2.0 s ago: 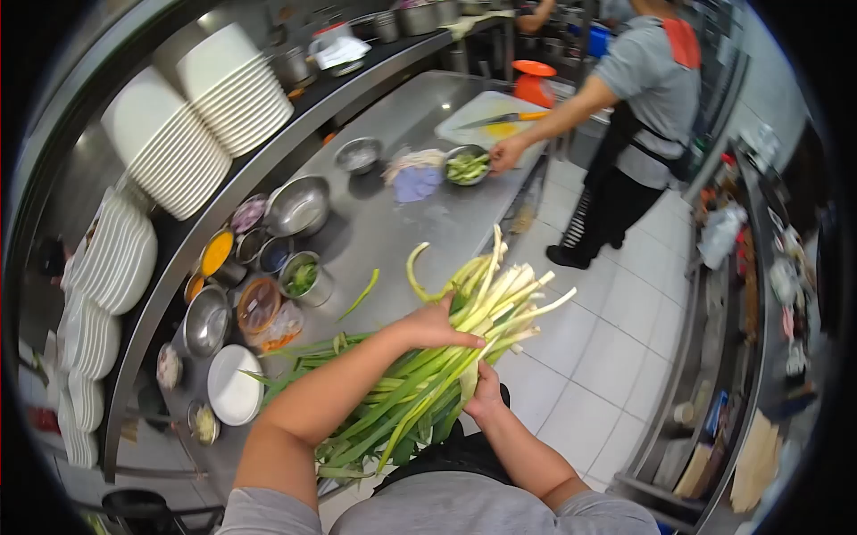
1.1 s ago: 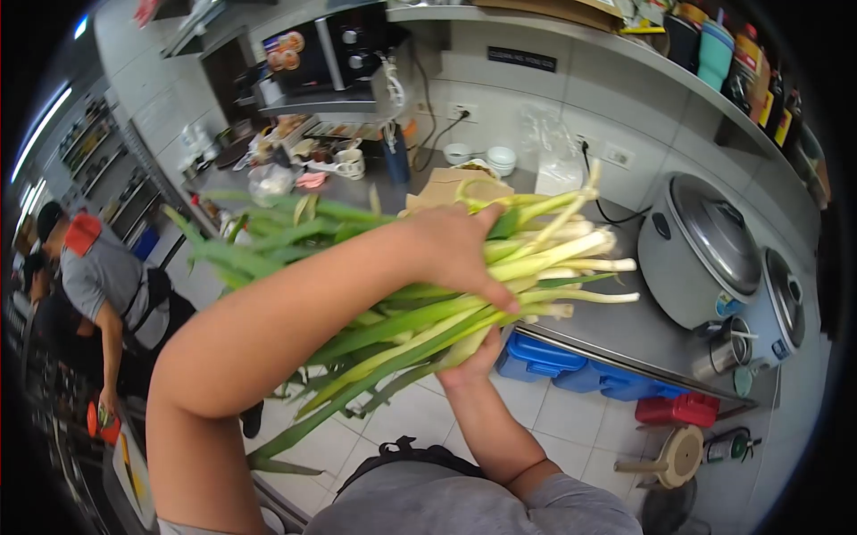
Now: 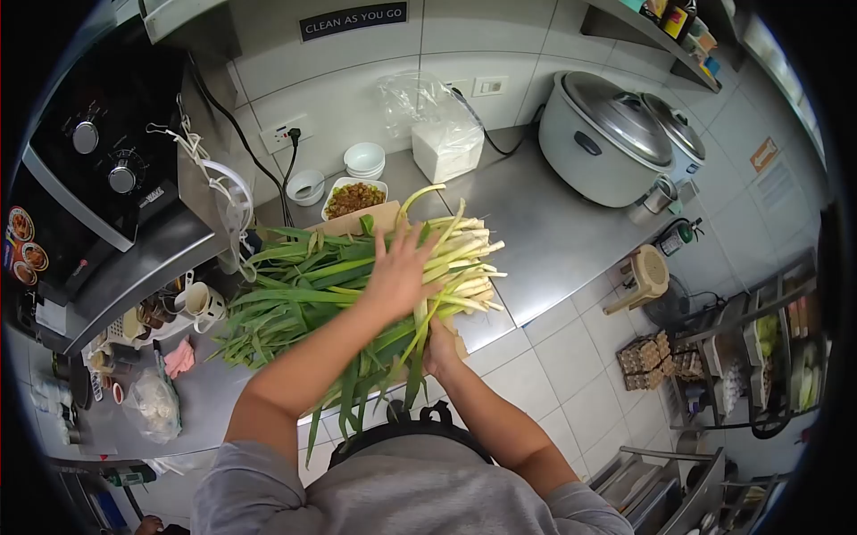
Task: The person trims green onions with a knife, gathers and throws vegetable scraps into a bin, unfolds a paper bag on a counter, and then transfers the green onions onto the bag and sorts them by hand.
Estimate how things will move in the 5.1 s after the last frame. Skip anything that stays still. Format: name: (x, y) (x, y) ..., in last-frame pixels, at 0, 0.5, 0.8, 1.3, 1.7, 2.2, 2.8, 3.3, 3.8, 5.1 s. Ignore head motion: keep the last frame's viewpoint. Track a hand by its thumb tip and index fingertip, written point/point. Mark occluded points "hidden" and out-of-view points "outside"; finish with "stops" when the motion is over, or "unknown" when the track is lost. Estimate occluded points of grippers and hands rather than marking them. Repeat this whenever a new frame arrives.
bunch of green onions: (362, 288) (355, 290) (355, 290) (355, 290) (355, 290) (355, 290) (355, 290) (355, 290) (355, 290) (355, 312)
brown paper bag: (382, 274) (390, 296) (390, 298) (385, 311) (391, 323) (408, 340) (427, 355) (427, 355) (427, 355) (383, 301)
left hand: (437, 294)/(434, 244) (386, 392)/(383, 371) (385, 386)/(386, 360) (370, 375)/(388, 356) (352, 379)/(365, 363) (366, 387)/(360, 382) (439, 390)/(431, 367) (530, 467)/(519, 442) (455, 466)/(441, 452) (411, 391)/(407, 384)
right hand: (430, 307)/(408, 316) (416, 324)/(410, 326) (439, 369)/(435, 348) (437, 350)/(428, 347) (417, 387)/(413, 378) (406, 441)/(401, 422) outside outside (657, 506)/(664, 502) (378, 207)/(374, 206)

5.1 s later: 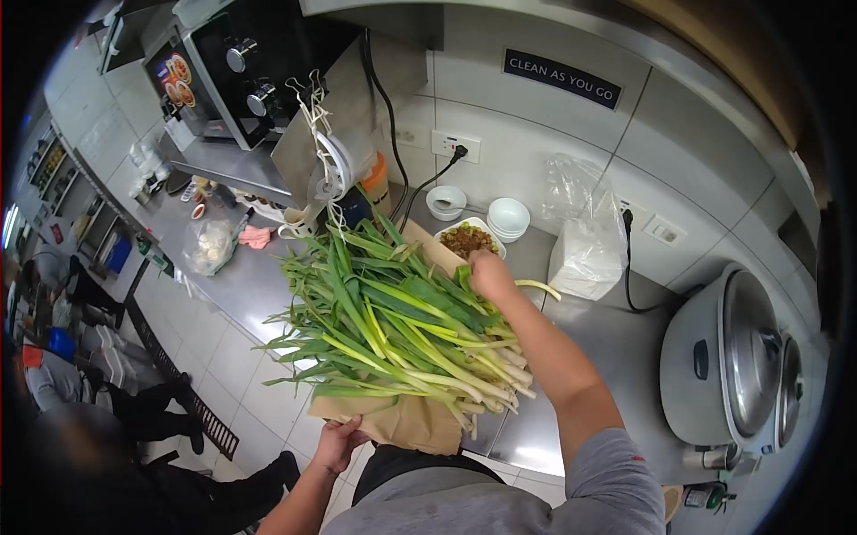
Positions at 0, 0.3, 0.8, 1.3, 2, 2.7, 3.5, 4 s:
bunch of green onions: (395, 328) (427, 350) (465, 352) (469, 358) stops
brown paper bag: (415, 341) (450, 338) (500, 346) stops
thick green onion stalk: hidden hidden hidden hidden hidden (433, 268) (512, 319) (465, 326)
wilted green onion leaf: hidden hidden hidden (493, 310) (532, 336) (683, 429) (631, 427) (631, 427)
left hand: (355, 416)/(362, 410) (392, 436)/(398, 432) (423, 443)/(417, 452) (420, 373)/(427, 341) (479, 337)/(492, 305) (426, 298)/(423, 277) (503, 329)/(500, 341) (456, 330)/(451, 329)
right hand: (472, 269)/(472, 265) (533, 265)/(534, 264) (550, 284)/(548, 280) (485, 316)/(489, 298) (539, 315)/(543, 308) (711, 402)/(713, 398) (532, 320)/(527, 326) (639, 337)/(632, 343)

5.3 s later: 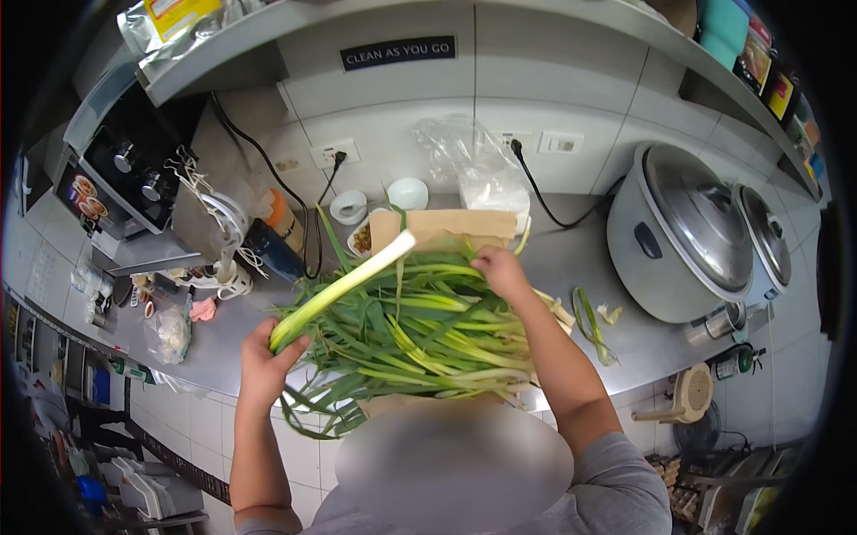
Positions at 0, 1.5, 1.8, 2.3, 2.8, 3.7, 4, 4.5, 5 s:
thick green onion stalk: (295, 321) (338, 292) (176, 269) (141, 342) (193, 305) (350, 199) (353, 250) (249, 262) (352, 291)
thin green onion stalk: hidden hidden hidden hidden (468, 297) (410, 195) (419, 256) (303, 275) (400, 287)
left hand: (305, 339)/(292, 341) (320, 294)/(346, 259) (178, 295)/(174, 283) (171, 349)/(169, 345) (223, 318)/(222, 317) (393, 234)/(374, 217) (374, 282)/(363, 266) (279, 300)/(272, 286) (366, 310)/(356, 298)
right hand: (472, 271)/(476, 257) (472, 294)/(460, 242) (444, 251)/(452, 242) (401, 153)/(401, 158) (466, 293)/(454, 270) (439, 210)/(452, 177) (510, 248)/(506, 234) (617, 295)/(636, 273) (500, 250)/(478, 240)

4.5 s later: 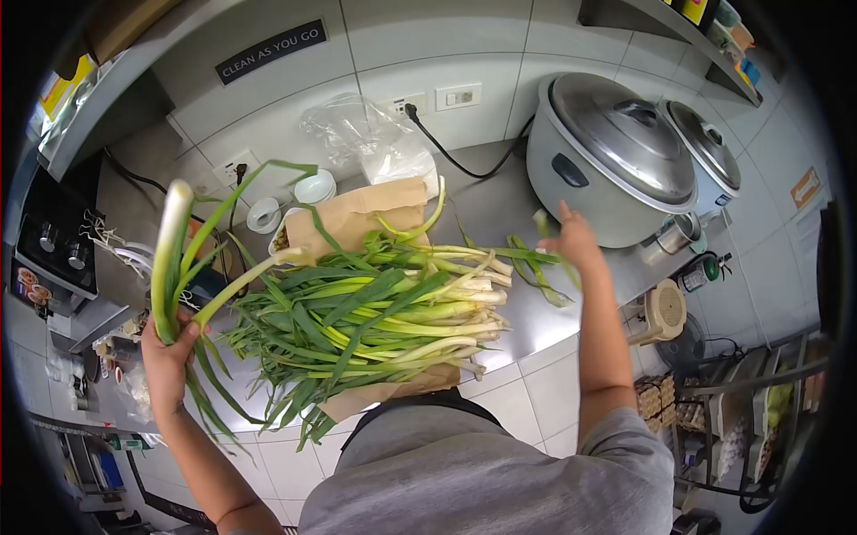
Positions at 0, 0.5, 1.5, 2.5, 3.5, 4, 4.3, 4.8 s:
thick green onion stalk: (163, 301) (248, 301) (233, 308) (273, 289) (329, 316) (329, 316) (323, 319) (333, 312)
thin green onion stalk: (221, 297) (308, 283) (291, 289) (318, 258) (320, 266) (347, 284) (347, 284) hidden
left hand: (198, 328)/(188, 317) (267, 316)/(255, 308) (255, 320)/(244, 310) (283, 263)/(318, 251) (241, 375)/(230, 367) (295, 351)/(290, 341) (352, 341)/(349, 321) (378, 313)/(384, 297)
right hand: (547, 233)/(563, 207) (386, 219)/(365, 215) (421, 253)/(417, 244) (341, 307)/(317, 242) (340, 274)/(316, 256) (398, 341)/(389, 332) (391, 321)/(384, 312) (419, 300)/(413, 289)

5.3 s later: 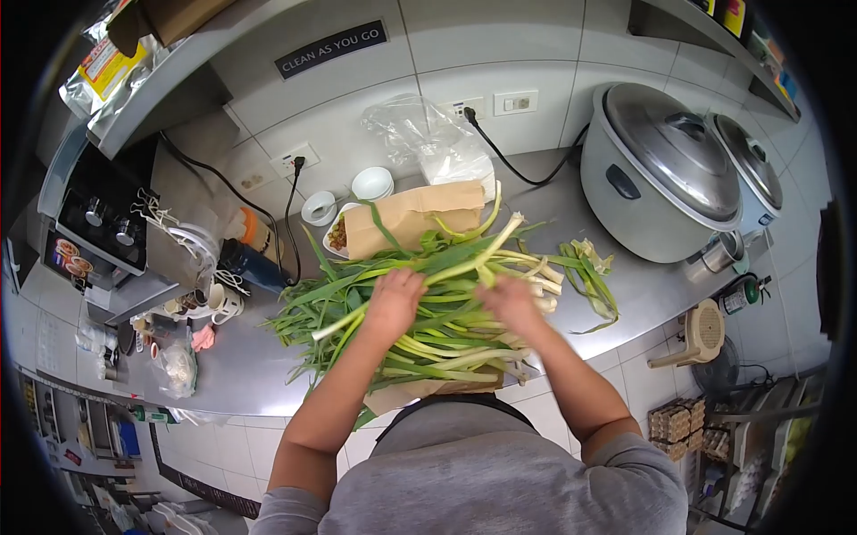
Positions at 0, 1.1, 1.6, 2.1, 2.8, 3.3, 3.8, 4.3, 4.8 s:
thick green onion stalk: (382, 297) (397, 284) stops
pale-ended onion leaf strip: (489, 274) (646, 283) (646, 283) (646, 283) (646, 283) (646, 283) hidden hidden hidden
left hand: (422, 291)/(423, 279) (387, 397)/(408, 391) (367, 373)/(378, 362) (454, 268)/(458, 246) (452, 271)/(450, 242) (455, 278)/(453, 237) (471, 270)/(461, 222) (394, 284)/(398, 264) (399, 418)/(395, 392)
right hand: (479, 290)/(482, 291) (531, 265)/(530, 257) (589, 219)/(586, 222) (506, 270)/(506, 266) (573, 234)/(575, 232) (521, 230)/(528, 227) (590, 163)/(590, 165) (641, 238)/(645, 235) (495, 388)/(485, 369)

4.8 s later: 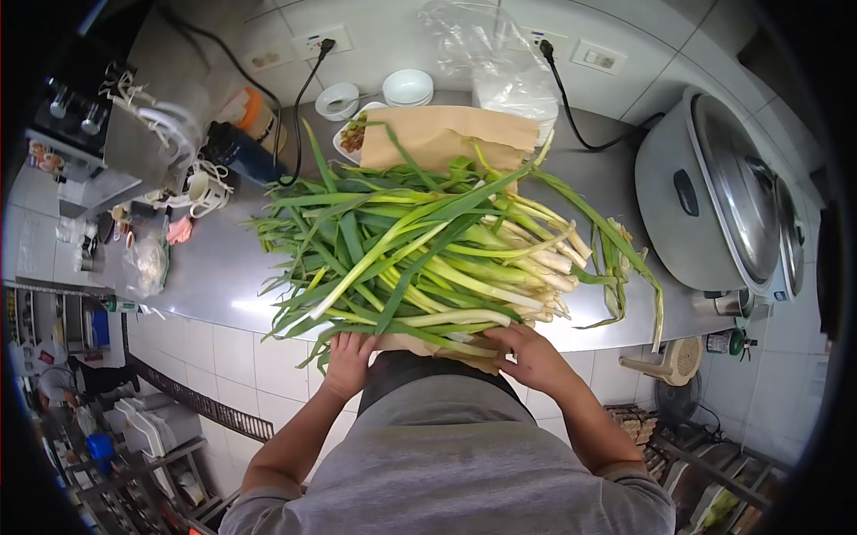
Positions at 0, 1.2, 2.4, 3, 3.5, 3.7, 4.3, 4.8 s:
thick green onion stalk: (382, 245) (351, 272) (123, 313) (429, 256) stops
curved yellow-green onion piece: (532, 163) (532, 163) (532, 163) (532, 163) (532, 163) (532, 163) (524, 174) (554, 138)
left hand: (377, 363)/(380, 334) (366, 290)/(378, 285) (77, 383)/(65, 356) (422, 203)/(414, 174) (442, 185)/(432, 176) (450, 222)/(437, 210) (442, 199)/(436, 180) (430, 180)/(435, 129)
right hand: (495, 365)/(490, 340) (454, 341)/(458, 325) (573, 197)/(577, 189) (466, 334)/(456, 314) (561, 230)/(565, 214) (545, 216)/(546, 201) (513, 182)/(507, 171) (504, 143)/(490, 117)

